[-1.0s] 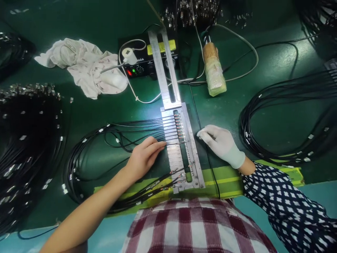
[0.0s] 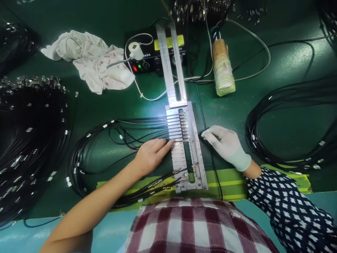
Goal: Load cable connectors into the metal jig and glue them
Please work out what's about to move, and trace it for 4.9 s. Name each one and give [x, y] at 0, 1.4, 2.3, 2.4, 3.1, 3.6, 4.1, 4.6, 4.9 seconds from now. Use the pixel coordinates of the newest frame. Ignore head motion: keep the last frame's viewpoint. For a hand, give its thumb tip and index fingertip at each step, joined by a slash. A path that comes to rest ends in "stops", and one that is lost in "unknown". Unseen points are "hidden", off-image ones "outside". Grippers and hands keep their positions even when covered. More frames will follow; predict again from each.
looped bundle of black cables: [108, 152] [114, 148] [108, 144] [109, 137] [111, 140] [112, 141] [114, 140] [115, 136] [116, 134]
left hand: [165, 148]/[175, 141] [164, 149]/[174, 142] [124, 177]/[120, 165] [123, 170]/[119, 159] [137, 167]/[136, 169] [176, 157]/[178, 151] [165, 153]/[167, 152] [167, 150]/[172, 149] [165, 151]/[174, 147]
right hand: [206, 133]/[203, 138] [205, 143]/[190, 140] [200, 142]/[190, 139] [200, 141]/[190, 139] [205, 135]/[197, 128] [194, 146]/[194, 142] [200, 139]/[197, 138] [200, 138]/[196, 138] [204, 142]/[194, 140]

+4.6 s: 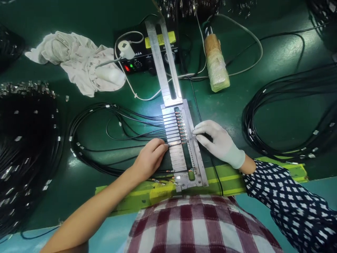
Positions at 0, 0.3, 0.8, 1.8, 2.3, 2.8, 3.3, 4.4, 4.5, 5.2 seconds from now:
left hand: [165, 150]/[170, 148] [163, 151]/[172, 146] [163, 150]/[175, 144] [164, 149]/[174, 143] [161, 154]/[173, 145] [151, 175]/[152, 172] [144, 174]/[148, 166] [170, 153]/[179, 148] [170, 154]/[180, 148] [165, 153]/[168, 150]
right hand: [197, 135]/[193, 135] [201, 139]/[191, 138] [202, 141]/[190, 140] [200, 138]/[191, 139] [199, 137]/[190, 138] [201, 140]/[193, 142] [199, 140]/[193, 140] [199, 138]/[192, 140] [199, 140]/[192, 141] [199, 141]/[192, 143]

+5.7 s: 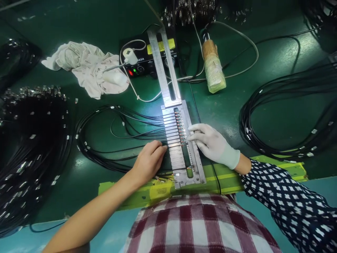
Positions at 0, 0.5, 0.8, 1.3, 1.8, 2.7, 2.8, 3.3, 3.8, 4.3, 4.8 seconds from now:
left hand: [164, 152]/[168, 149] [162, 152]/[172, 148] [163, 157]/[171, 149] [162, 158]/[169, 154] [160, 155]/[169, 150] [160, 159]/[169, 151] [159, 160]/[169, 150] [151, 183]/[154, 171] [127, 166]/[130, 164] [171, 164]/[177, 161] [167, 160]/[178, 153]

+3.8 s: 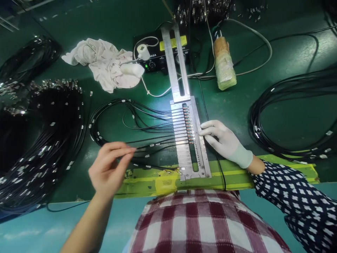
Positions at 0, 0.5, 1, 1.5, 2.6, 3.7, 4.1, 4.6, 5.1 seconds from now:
left hand: [138, 154]/[141, 152] [177, 157]/[184, 154] [175, 153]/[185, 146] [173, 155]/[182, 147] [172, 159]/[182, 151] [173, 162]/[177, 160] [174, 161]/[180, 157] [172, 162]/[184, 154] [160, 170]/[162, 169]

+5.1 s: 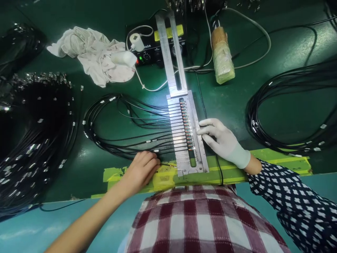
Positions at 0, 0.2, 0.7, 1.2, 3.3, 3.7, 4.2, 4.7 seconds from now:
looped bundle of black cables: [121, 126] [122, 126] [125, 124] [127, 122] [123, 128] stops
single black cable: hidden hidden hidden hidden [39, 191] outside [119, 191] [147, 170]
left hand: [157, 166]/[160, 165] [155, 162]/[162, 158] [174, 158]/[180, 153] [174, 161]/[183, 155] [59, 169]/[48, 171] outside [148, 166]/[141, 164] [70, 125]/[62, 124]

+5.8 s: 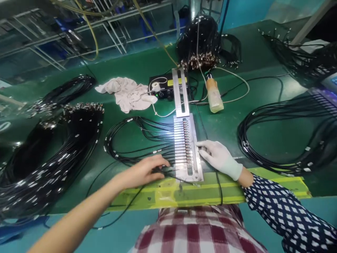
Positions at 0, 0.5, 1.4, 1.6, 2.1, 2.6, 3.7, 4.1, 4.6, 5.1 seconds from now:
single black cable: [92, 200] [85, 198] [93, 193] [91, 193] [87, 198] [98, 190] [100, 187] [102, 186] [97, 190] [97, 190]
left hand: [163, 173]/[167, 168] [166, 169]/[168, 167] [171, 170]/[180, 166] [167, 170]/[178, 166] [162, 176]/[164, 173] [173, 174]/[181, 170] [172, 176]/[181, 170] [180, 171]/[189, 165] [179, 183]/[182, 171] [181, 183]/[184, 171]

